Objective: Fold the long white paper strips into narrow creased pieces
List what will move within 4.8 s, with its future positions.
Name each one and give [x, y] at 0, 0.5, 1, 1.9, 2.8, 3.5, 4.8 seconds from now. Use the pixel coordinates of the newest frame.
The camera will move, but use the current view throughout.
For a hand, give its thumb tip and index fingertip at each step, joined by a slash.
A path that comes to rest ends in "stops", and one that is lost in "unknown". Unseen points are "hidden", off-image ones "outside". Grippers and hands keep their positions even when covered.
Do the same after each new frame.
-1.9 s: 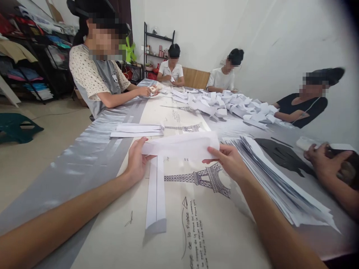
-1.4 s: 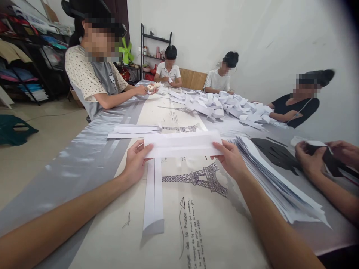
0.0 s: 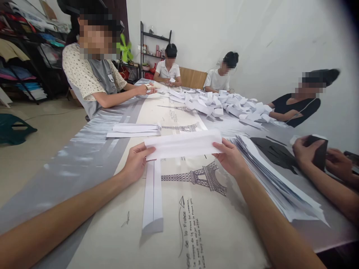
long white paper strip: [183, 144] [185, 156] [171, 181] [171, 166] [156, 167] [164, 160] [174, 162]
left hand: [157, 149]/[157, 144] [152, 153]/[159, 158] [167, 179]/[170, 180] [167, 160]/[162, 163] [169, 163]/[160, 171] [153, 158]/[141, 162] [144, 152]/[142, 155]
right hand: [214, 144]/[211, 140] [218, 147]/[221, 147] [204, 160]/[203, 164] [188, 163]/[183, 165] [187, 160]/[186, 164] [196, 154]/[195, 158] [193, 167]/[196, 174]

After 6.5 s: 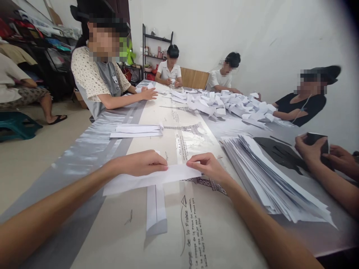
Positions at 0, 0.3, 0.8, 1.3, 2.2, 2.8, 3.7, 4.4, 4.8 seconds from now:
long white paper strip: [155, 178] [158, 174] [165, 167] [173, 161] [167, 186] [183, 182] [187, 182] [182, 168] [182, 170]
left hand: [168, 169]/[153, 170] [165, 166]/[149, 168] [162, 162]/[145, 162] [158, 161]/[142, 163] [172, 178]/[160, 183] [186, 174]/[176, 184] [177, 155]/[171, 169] [163, 144]/[161, 155] [160, 143]/[160, 153]
right hand: [187, 164]/[187, 169] [192, 159]/[192, 164] [199, 150]/[198, 156] [202, 148]/[202, 155] [191, 153]/[192, 159] [194, 147]/[179, 151] [179, 163]/[181, 145] [176, 171]/[175, 160] [175, 173]/[175, 160]

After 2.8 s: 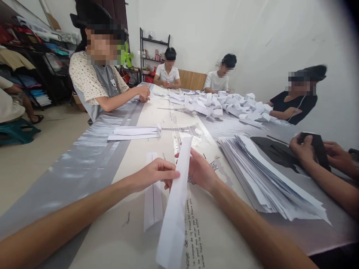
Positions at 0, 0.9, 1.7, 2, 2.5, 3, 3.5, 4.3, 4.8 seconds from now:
long white paper strip: [179, 183] [184, 183] [179, 169] [179, 171] [176, 169] [171, 162] [170, 162] [161, 154] [157, 151]
left hand: [182, 175]/[172, 185] [173, 156]/[168, 170] [161, 146]/[159, 156] [157, 145]/[157, 155] [164, 150]/[159, 161] [165, 154]/[160, 164] [170, 163]/[166, 172] [166, 157]/[162, 167] [163, 154]/[153, 161]
right hand: [190, 148]/[176, 152] [176, 165]/[178, 146] [173, 172]/[173, 161] [172, 175]/[172, 161] [172, 176]/[171, 162] [174, 174]/[170, 163] [174, 174]/[170, 161] [177, 172]/[175, 172] [176, 170]/[174, 172]

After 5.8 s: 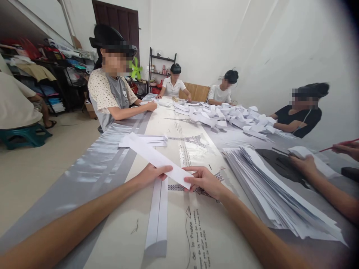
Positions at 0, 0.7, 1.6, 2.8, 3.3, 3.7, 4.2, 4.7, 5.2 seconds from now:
long white paper strip: [158, 159] [170, 162] [176, 156] [178, 155] [178, 162] [177, 163] [180, 152] [183, 175] [188, 184]
left hand: [173, 168]/[162, 177] [154, 146]/[152, 155] [149, 146]/[150, 153] [147, 147]/[151, 154] [171, 171]/[178, 165] [173, 171]/[175, 166] [169, 156]/[172, 157] [189, 175]/[187, 179] [191, 175]/[189, 188]
right hand: [184, 180]/[178, 170] [193, 174]/[188, 164] [201, 161]/[199, 155] [206, 158]/[204, 152] [202, 160]/[200, 156] [201, 161]/[199, 156] [215, 150]/[201, 151] [185, 170]/[182, 169] [185, 167]/[180, 176]

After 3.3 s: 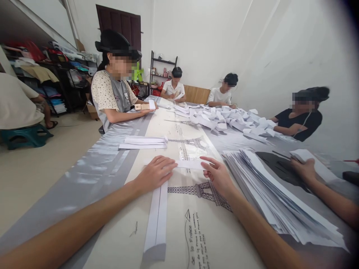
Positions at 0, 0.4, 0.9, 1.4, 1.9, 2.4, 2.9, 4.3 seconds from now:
long white paper strip: [178, 164] [177, 165] [180, 154] [183, 178] [188, 186] [186, 188] [184, 186] [180, 184]
left hand: [171, 173]/[178, 167] [172, 173]/[175, 168] [169, 159]/[172, 159] [189, 177]/[187, 181] [191, 178]/[189, 191] [182, 167]/[177, 176] [177, 164]/[172, 176] [173, 162]/[172, 174]
right hand: [202, 163]/[200, 158] [201, 163]/[199, 158] [215, 152]/[201, 153] [185, 173]/[182, 171] [185, 169]/[180, 179] [182, 173]/[180, 187] [180, 174]/[180, 188] [176, 179]/[177, 191]

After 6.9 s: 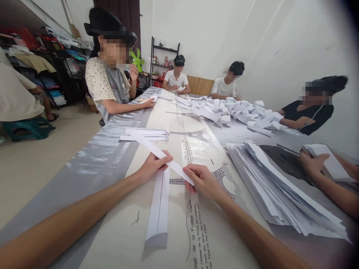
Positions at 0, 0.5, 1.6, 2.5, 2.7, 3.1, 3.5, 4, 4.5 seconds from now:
long white paper strip: [162, 155] [157, 153] [158, 155] [171, 162] [174, 166] [176, 170] [179, 174] [180, 173] [182, 168]
left hand: [174, 157]/[168, 164] [175, 158]/[172, 165] [177, 162]/[173, 167] [168, 146]/[172, 157] [171, 149]/[177, 158] [163, 143]/[167, 147] [160, 141]/[165, 144] [160, 143]/[161, 148] [163, 145]/[161, 150]
right hand: [184, 168]/[187, 184] [186, 167]/[192, 182] [185, 173]/[198, 186] [182, 175]/[193, 187] [179, 174]/[186, 185] [181, 174]/[188, 186] [182, 177]/[190, 188] [180, 180]/[176, 165] [186, 174]/[189, 177]

